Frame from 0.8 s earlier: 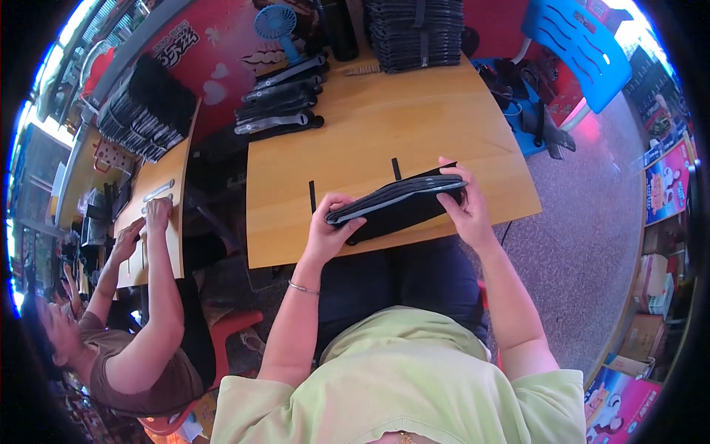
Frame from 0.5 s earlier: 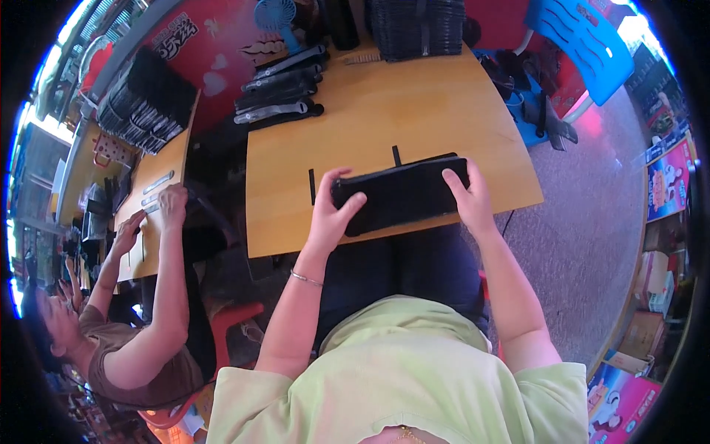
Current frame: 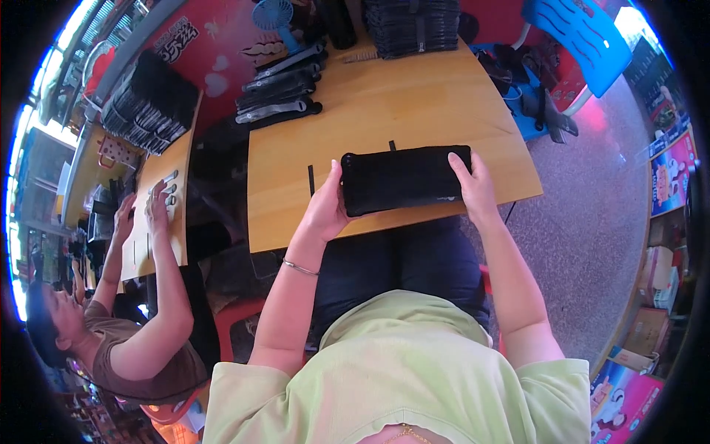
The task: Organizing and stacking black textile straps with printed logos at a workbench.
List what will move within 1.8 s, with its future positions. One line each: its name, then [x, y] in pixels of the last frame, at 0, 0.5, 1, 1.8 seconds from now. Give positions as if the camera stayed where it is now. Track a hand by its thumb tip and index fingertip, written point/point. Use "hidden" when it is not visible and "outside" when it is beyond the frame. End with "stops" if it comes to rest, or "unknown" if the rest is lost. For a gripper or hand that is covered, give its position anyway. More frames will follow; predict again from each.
left hand: [343, 159]/[367, 160] [361, 174]/[360, 151] [359, 194]/[359, 168] [340, 168]/[353, 172]
right hand: [455, 151]/[456, 140] [454, 152]/[462, 134] [449, 166]/[457, 134] [450, 156]/[456, 139]

